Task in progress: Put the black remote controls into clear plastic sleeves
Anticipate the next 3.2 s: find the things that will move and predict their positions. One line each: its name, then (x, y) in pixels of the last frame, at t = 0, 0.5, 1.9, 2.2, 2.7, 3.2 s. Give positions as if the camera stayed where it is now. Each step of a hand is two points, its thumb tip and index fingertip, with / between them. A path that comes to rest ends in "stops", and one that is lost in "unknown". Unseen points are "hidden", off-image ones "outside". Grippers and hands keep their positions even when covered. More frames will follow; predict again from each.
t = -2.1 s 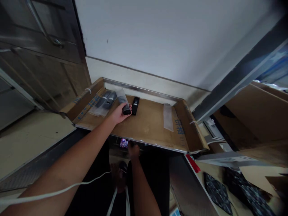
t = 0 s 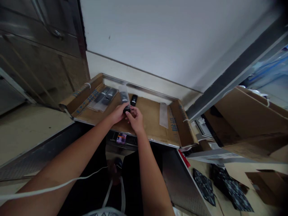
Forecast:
black remote control: (126, 104) (121, 107) (125, 107) (127, 113) (146, 114) (117, 103)
clear plastic sleeve: (124, 96) (120, 102) (125, 106) (127, 112) (146, 114) (117, 102)
left hand: (129, 103)/(130, 107) (127, 107)/(125, 113) (124, 110)/(123, 109) (127, 118)/(128, 118) (120, 140)/(122, 139) (114, 143)/(115, 145)
right hand: (127, 112)/(130, 108) (126, 113)/(128, 112) (130, 108)/(130, 111) (128, 109)/(124, 110) (144, 119)/(146, 119) (111, 103)/(111, 104)

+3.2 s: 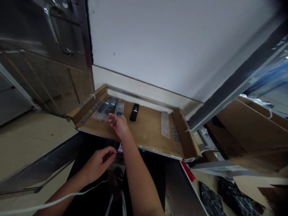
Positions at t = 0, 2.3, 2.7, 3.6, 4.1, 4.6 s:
right hand: (113, 114)/(114, 115) (126, 155)/(127, 147) (126, 154)/(128, 147) (127, 152)/(125, 149) stops

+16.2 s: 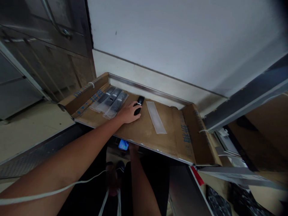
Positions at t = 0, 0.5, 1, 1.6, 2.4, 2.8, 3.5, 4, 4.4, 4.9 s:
black remote control: (139, 106) (139, 106) (139, 106) (138, 106) (146, 109) (172, 123) (189, 138) (178, 131) (171, 129) (162, 123)
clear plastic sleeve: (156, 117) (156, 117) (156, 117) (156, 117) (156, 117) (156, 117) (154, 121) (152, 118) (147, 115) (142, 109)
left hand: (140, 115)/(142, 108) (140, 115)/(142, 108) (140, 114)/(142, 108) (134, 113)/(135, 104) (136, 117)/(140, 111) (137, 115)/(138, 115) (146, 124)/(151, 119) (143, 116)/(143, 113) (150, 123)/(150, 119) (146, 120)/(147, 121)

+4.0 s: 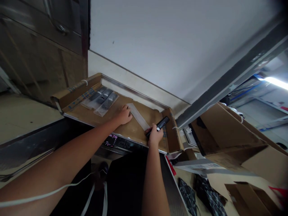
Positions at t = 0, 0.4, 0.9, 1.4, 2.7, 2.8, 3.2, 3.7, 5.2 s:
black remote control: (158, 127) (153, 125) (147, 120) (141, 128) (141, 128) (141, 128) (139, 128) (137, 124) (135, 120)
clear plastic sleeve: (139, 117) (135, 113) (131, 108) (129, 106) (130, 107) (130, 107) (133, 108) stops
left hand: (131, 114)/(131, 112) (137, 120)/(137, 117) (134, 118)/(135, 119) (132, 113)/(132, 114) (132, 117)/(134, 117) stops
right hand: (153, 124)/(153, 127) (148, 123)/(148, 123) (142, 119)/(142, 119) (139, 124)/(139, 128) (138, 125)/(139, 118) (137, 124)/(139, 118) (136, 120)/(141, 121) (138, 117)/(141, 122) (137, 117)/(138, 119)

